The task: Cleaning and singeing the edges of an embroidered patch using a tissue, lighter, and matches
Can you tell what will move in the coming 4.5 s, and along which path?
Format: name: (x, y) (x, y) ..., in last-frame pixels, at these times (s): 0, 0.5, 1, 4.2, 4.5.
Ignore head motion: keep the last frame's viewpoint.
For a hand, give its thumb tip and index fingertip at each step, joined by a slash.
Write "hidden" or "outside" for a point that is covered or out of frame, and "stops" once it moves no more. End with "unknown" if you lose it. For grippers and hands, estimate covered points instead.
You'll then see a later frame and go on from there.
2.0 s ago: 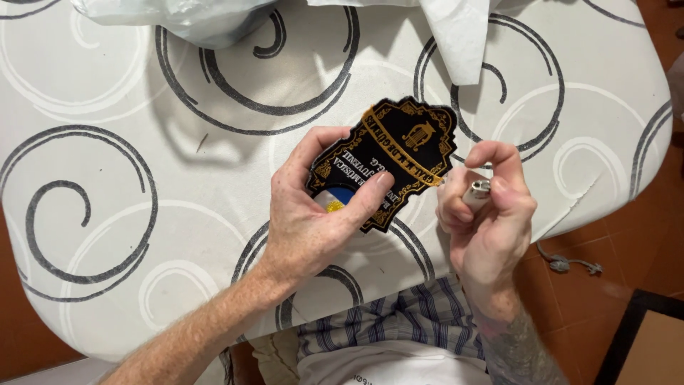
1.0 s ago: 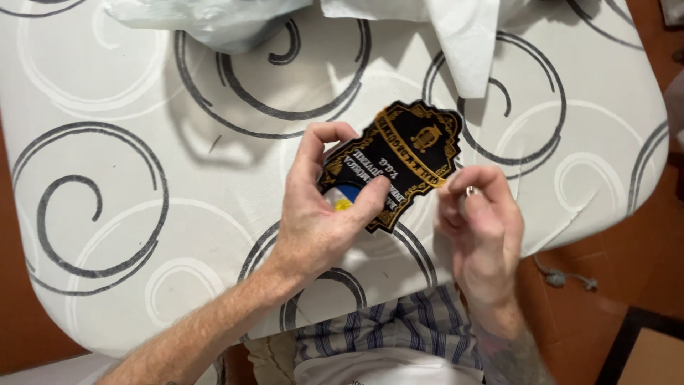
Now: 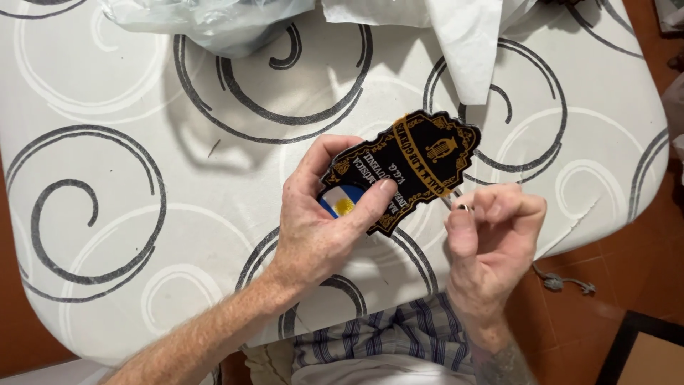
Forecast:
black and gold embroidered patch: (400, 171) (401, 171) (400, 170) (369, 133) (206, 73)
white lighter with red button: (465, 210) (461, 213) (452, 218) hidden hidden
left hand: (388, 185)/(366, 153) (389, 185)/(368, 152) (389, 185)/(365, 150) (362, 142)/(358, 133) (187, 122)/(164, 75)
right hand: (460, 211)/(492, 218) (451, 217)/(488, 228) (436, 217)/(470, 228) unknown

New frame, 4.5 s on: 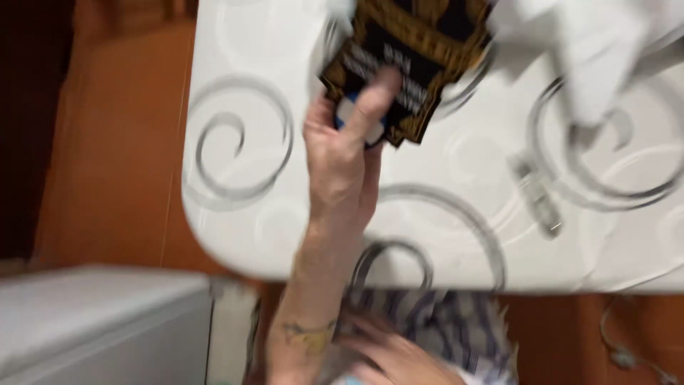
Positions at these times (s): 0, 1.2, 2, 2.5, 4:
black and gold embroidered patch: (406, 59) (350, 125) (486, 90) (539, 107) (533, 111)
white lighter with red button: hidden hidden (555, 161) (548, 175) (524, 181)
left hand: (384, 92)/(370, 55) (402, 122)/(396, 94) (444, 128)/(443, 118) (460, 145)/(459, 128) (458, 143)/(454, 133)

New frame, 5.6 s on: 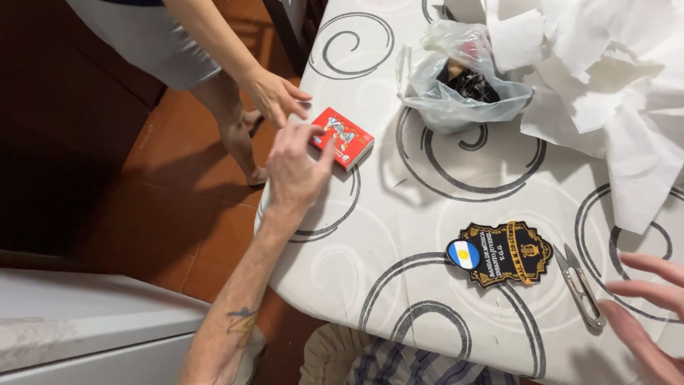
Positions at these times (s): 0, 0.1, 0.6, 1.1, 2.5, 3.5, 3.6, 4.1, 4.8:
red matchbox: (342, 138) (342, 138) (369, 200) (366, 216) (419, 287) (435, 285) (437, 282) (425, 303) (366, 215)
wooden matchstick: hidden hidden hidden hidden (451, 290) (480, 288) (481, 285) (554, 281) (659, 276)
left hand: (331, 139)/(321, 134) (342, 135)/(322, 117) (359, 189)/(344, 165) (358, 211)/(346, 188) (423, 364)/(450, 232) (457, 370)/(477, 232) (460, 371)/(481, 234) outside/(474, 252) (515, 276)/(507, 211)
right hand: (594, 304)/(599, 280) (572, 296)/(577, 275) (451, 255)/(446, 241) (411, 227)/(406, 215) (458, 300)/(463, 282) (487, 294)/(489, 282) (488, 294)/(492, 281) (506, 275)/(502, 260) (642, 296)/(658, 295)

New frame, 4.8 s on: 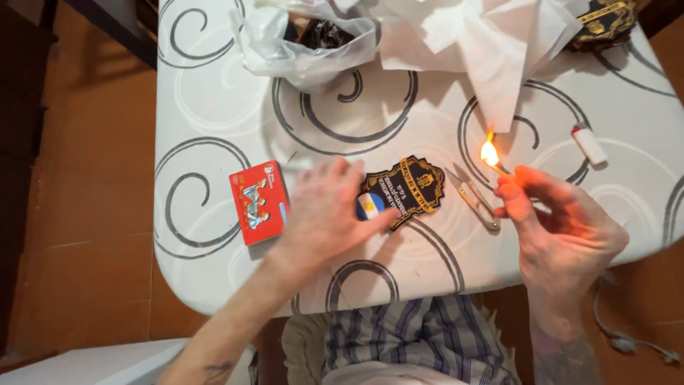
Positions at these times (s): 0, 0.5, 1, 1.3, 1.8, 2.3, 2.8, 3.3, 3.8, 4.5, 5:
black and gold embroidered patch: (400, 192) (416, 152) (405, 155) (406, 156) (408, 159) (408, 160) (409, 162) (409, 163) (395, 152) stops
wooden matchstick: (502, 171) (531, 192) (461, 205) (445, 205) (452, 191) (457, 190) (463, 189) (479, 184) (450, 241) (443, 205) (427, 219)
left hand: (397, 214)/(379, 154) (413, 166)/(414, 148) (402, 165)/(396, 150) (402, 168)/(393, 154) (404, 171)/(391, 156) (398, 173)/(387, 151) (398, 174)/(385, 154) (393, 176)/(384, 155) (379, 152)/(372, 145) (380, 153)/(374, 149) (378, 152)/(376, 140)
right hand: (495, 194)/(505, 189) (534, 206)/(551, 204) (469, 218)/(492, 229) (453, 219)/(475, 231) (459, 209)/(483, 219) (466, 213)/(487, 221) (472, 206)/(497, 220) (490, 200)/(516, 212) (464, 252)/(486, 265) (449, 225)/(473, 232) (441, 235)/(462, 241)

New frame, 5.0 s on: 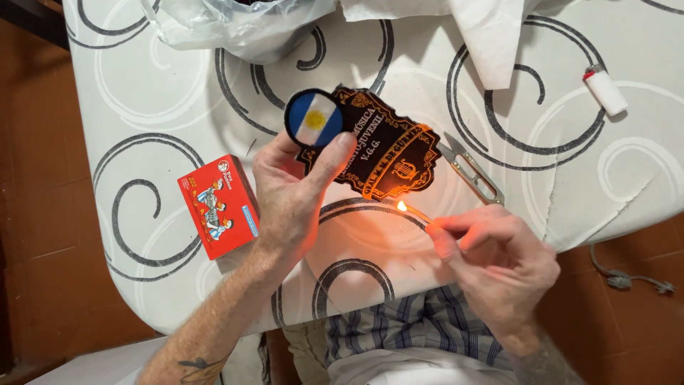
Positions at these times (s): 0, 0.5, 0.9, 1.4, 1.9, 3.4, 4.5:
black and gold embroidered patch: (366, 142) (364, 142) (362, 142) (342, 144) (343, 147) (344, 154) (368, 155)
wooden matchstick: (417, 215) (418, 206) (441, 195) (391, 220) (393, 213) (393, 214) (404, 203)
left hand: (347, 141)/(343, 124) (347, 140)/(343, 121) (348, 140)/(346, 123) (344, 140)/(345, 120) (346, 142)/(349, 131) (347, 148)/(350, 145) (366, 156)/(356, 127)
right hand: (436, 233)/(462, 239) (428, 225)/(457, 237) (452, 219)/(478, 227) (403, 236)/(428, 252) (404, 236)/(424, 236) (412, 222)/(433, 231) (415, 218)/(436, 227)

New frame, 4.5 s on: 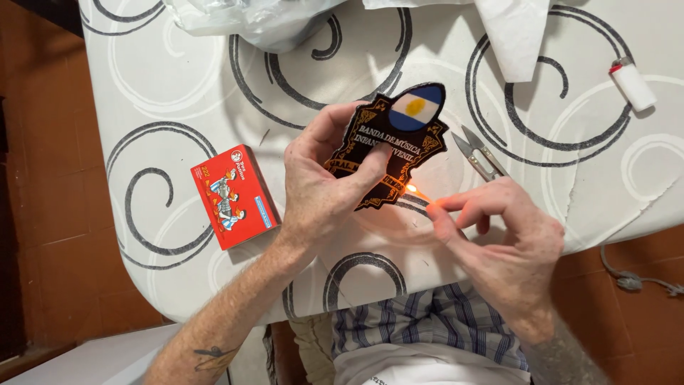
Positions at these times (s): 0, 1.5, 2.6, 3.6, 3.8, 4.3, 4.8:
black and gold embroidered patch: (387, 145) (390, 145) (418, 163) (395, 148) stops
wooden matchstick: (422, 196) (440, 174) (528, 187) (446, 196) (439, 183) (453, 171) (453, 175)
left hand: (385, 146)/(375, 116) (393, 147)/(377, 122) (414, 198)/(409, 207) (389, 149)/(380, 128) (391, 149)/(381, 130) stops
right hand: (433, 211)/(455, 220) (456, 182)/(480, 203) (542, 196)/(574, 217) (469, 204)/(497, 219) (461, 191)/(487, 212) (470, 176)/(498, 198) (473, 178)/(499, 200)

